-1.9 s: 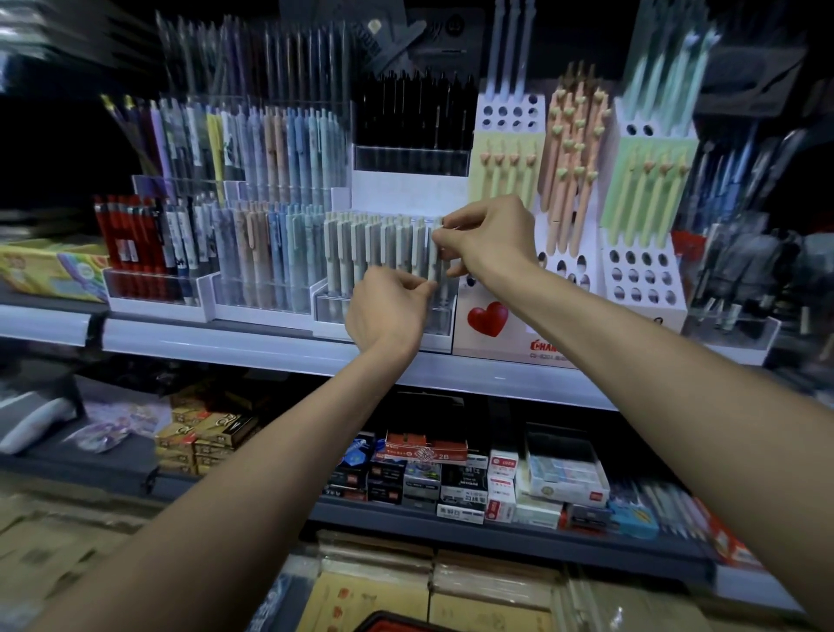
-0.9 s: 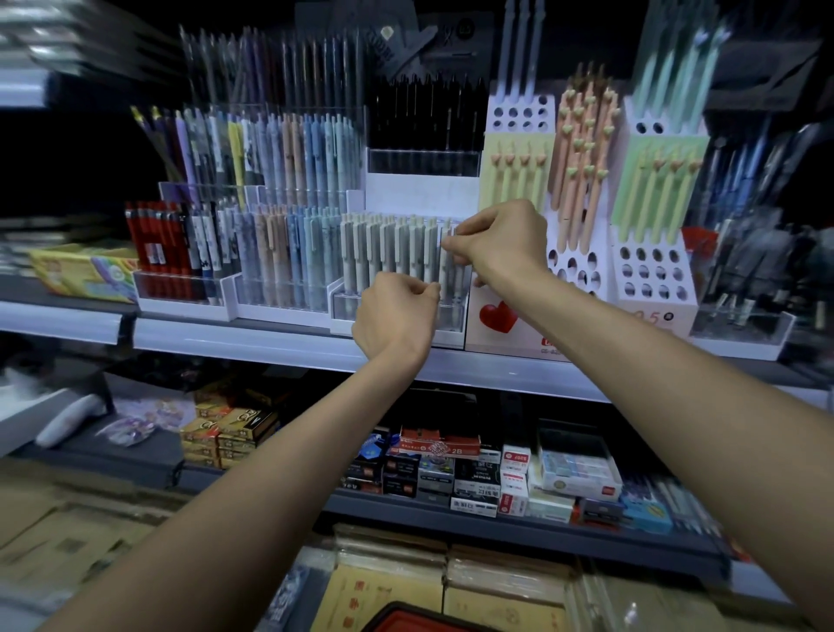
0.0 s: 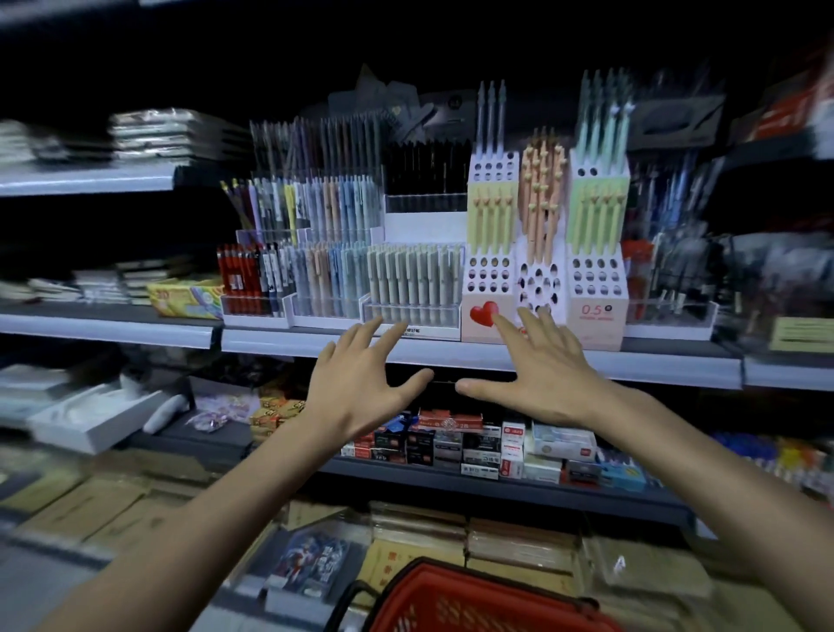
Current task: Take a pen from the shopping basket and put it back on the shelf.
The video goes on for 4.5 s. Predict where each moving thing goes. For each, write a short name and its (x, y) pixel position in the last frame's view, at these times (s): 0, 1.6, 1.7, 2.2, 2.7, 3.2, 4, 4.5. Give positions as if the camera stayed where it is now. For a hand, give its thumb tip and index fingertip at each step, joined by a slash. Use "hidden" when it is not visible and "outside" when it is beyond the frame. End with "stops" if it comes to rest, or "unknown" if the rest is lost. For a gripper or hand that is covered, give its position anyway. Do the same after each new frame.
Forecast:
white click pen: hidden hidden hidden hidden hidden hidden (456, 590) outside
left hand: (430, 369)/(403, 318) outside outside unknown
right hand: (461, 381)/(494, 308) outside outside unknown

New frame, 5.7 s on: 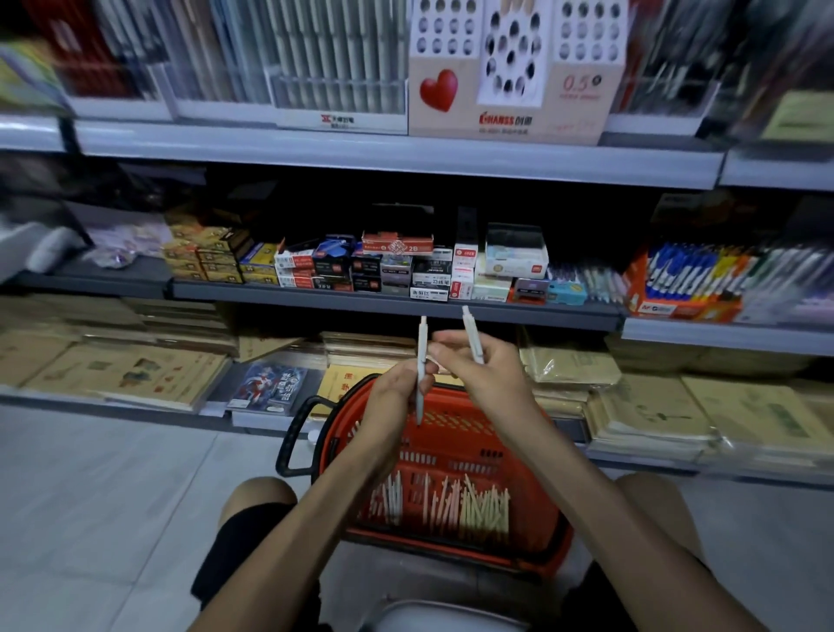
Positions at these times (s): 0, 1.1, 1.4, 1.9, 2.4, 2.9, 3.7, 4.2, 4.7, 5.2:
white click pen: (421, 367) (407, 97) outside outside (400, 29) (398, 33) (395, 18) hidden hidden hidden
white click pen: (476, 344) outside outside outside outside outside outside (407, 61) (316, 54) outside
left hand: (415, 354)/(433, 383) (409, 96)/(411, 95) outside outside/(396, 7) (394, 34)/(399, 59) (397, 56)/(393, 80) (385, 56)/(387, 75) (374, 83)/(380, 87) (319, 86)/(320, 85) (267, 23)/(263, 17)
right hand: (433, 347)/(434, 339) (417, 35)/(427, 28) outside outside outside outside outside (384, 14)/(387, 51) (313, 39)/(309, 37) outside

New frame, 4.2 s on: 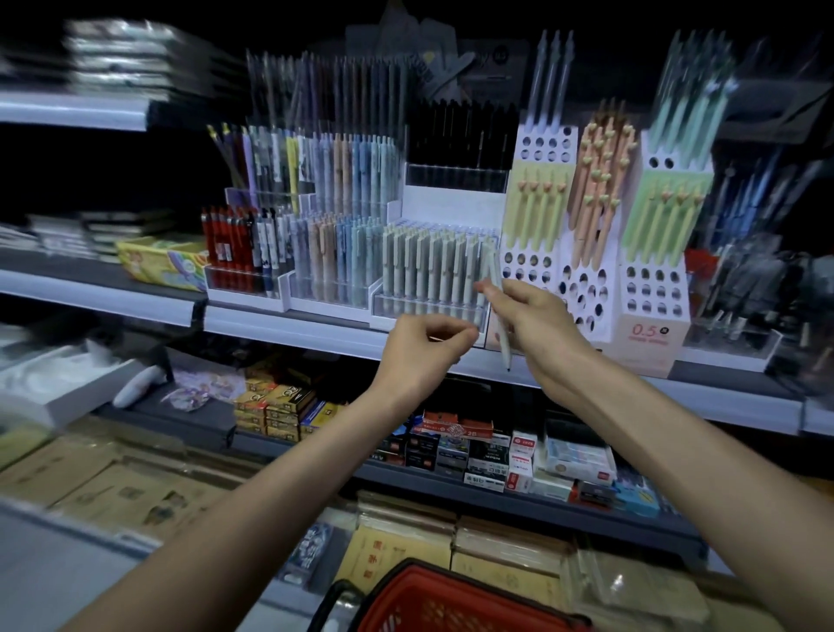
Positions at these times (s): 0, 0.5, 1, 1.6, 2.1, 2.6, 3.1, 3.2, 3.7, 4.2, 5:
white click pen: (500, 318) (427, 312) (383, 252) (384, 246) (387, 262) (384, 263) (381, 261) (382, 260) (381, 259) hidden hidden
left hand: (471, 332)/(474, 331) (424, 331)/(423, 327) (385, 271)/(382, 266) (392, 258)/(386, 254) (386, 273)/(383, 275) (383, 276)/(382, 278) (381, 281)/(378, 286) (378, 286)/(378, 290) (392, 310)/(381, 288) (492, 395)/(456, 320) (491, 551)/(465, 484)
right hand: (484, 283)/(480, 299) (425, 298)/(420, 292) (386, 218)/(393, 218) (383, 218)/(391, 221) (388, 237)/(399, 238) (380, 236)/(391, 237) (377, 243)/(387, 240) (381, 243)/(389, 239) (411, 275)/(427, 267) (507, 404)/(538, 327) (548, 602)/(581, 508)

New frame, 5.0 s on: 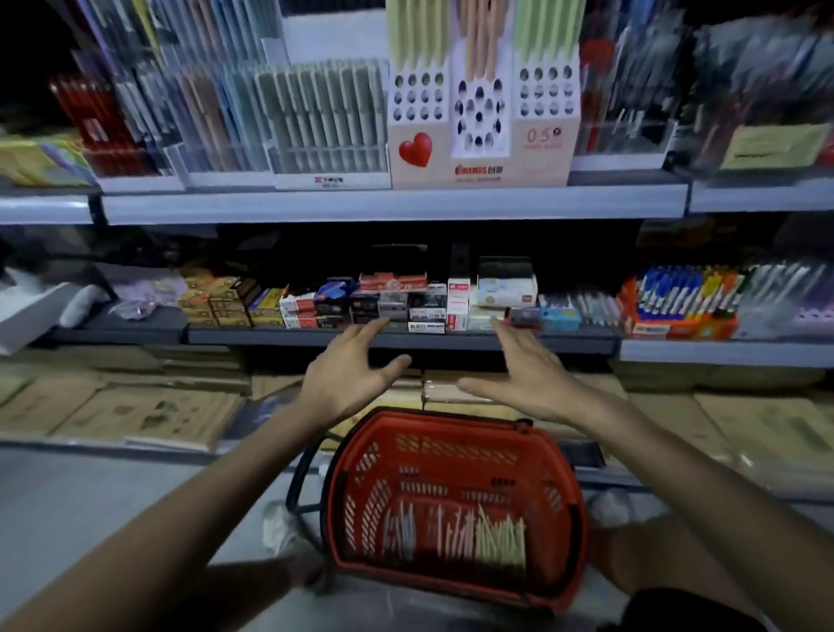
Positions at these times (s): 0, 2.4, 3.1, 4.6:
left hand: (408, 355)/(386, 313) (396, 525)/(392, 531) (399, 449)/(397, 459) (409, 461)/(418, 461)
right hand: (458, 383)/(493, 315) (419, 526)/(429, 519) (440, 448)/(441, 461) (446, 480)/(457, 478)

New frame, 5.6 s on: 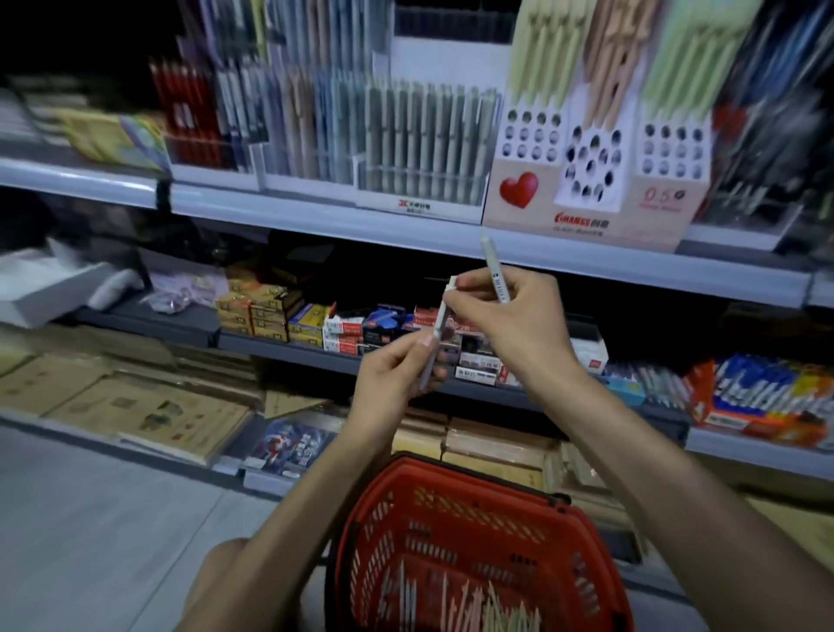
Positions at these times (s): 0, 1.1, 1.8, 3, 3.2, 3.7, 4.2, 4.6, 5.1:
white click pen: (437, 334) (385, 112) (385, 118) (383, 116) (381, 117) (382, 114) hidden hidden hidden
white click pen: (498, 278) (422, 16) (416, 47) (406, 59) (405, 60) (439, 103) (456, 155) (426, 156) (412, 97)
left hand: (427, 341)/(442, 339) (385, 114)/(383, 124) (383, 134)/(384, 148) (382, 141)/(378, 162) (379, 144)/(378, 163) (380, 143)/(376, 168) (446, 164)/(443, 162) (427, 169)/(429, 167) (410, 124)/(411, 126)
right hand: (446, 294)/(457, 289) (390, 66)/(400, 66) (385, 85)/(401, 90) (379, 90)/(394, 99) (377, 92)/(392, 100) (410, 121)/(422, 130) (438, 129)/(450, 124) (410, 126)/(432, 123) (404, 66)/(417, 66)

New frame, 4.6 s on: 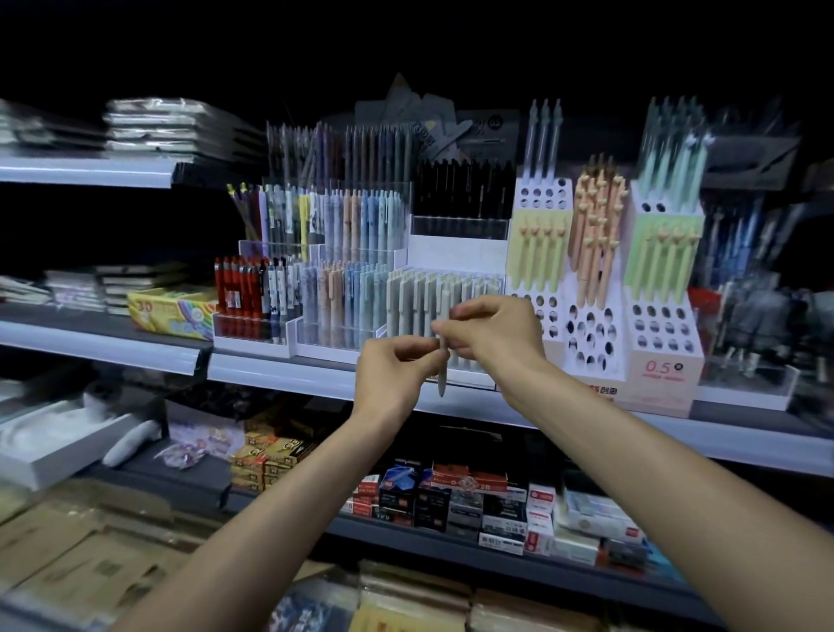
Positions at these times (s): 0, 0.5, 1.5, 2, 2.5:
white click pen: (443, 344) (429, 295) (416, 311) stops
left hand: (444, 354)/(446, 351) (427, 312)/(429, 318) (414, 322)/(412, 326) (413, 327)/(409, 344) (412, 332)/(406, 340)
right hand: (429, 322)/(447, 318) (422, 274)/(433, 276) (412, 290)/(423, 292) (411, 293)/(418, 298) (413, 298)/(424, 303)

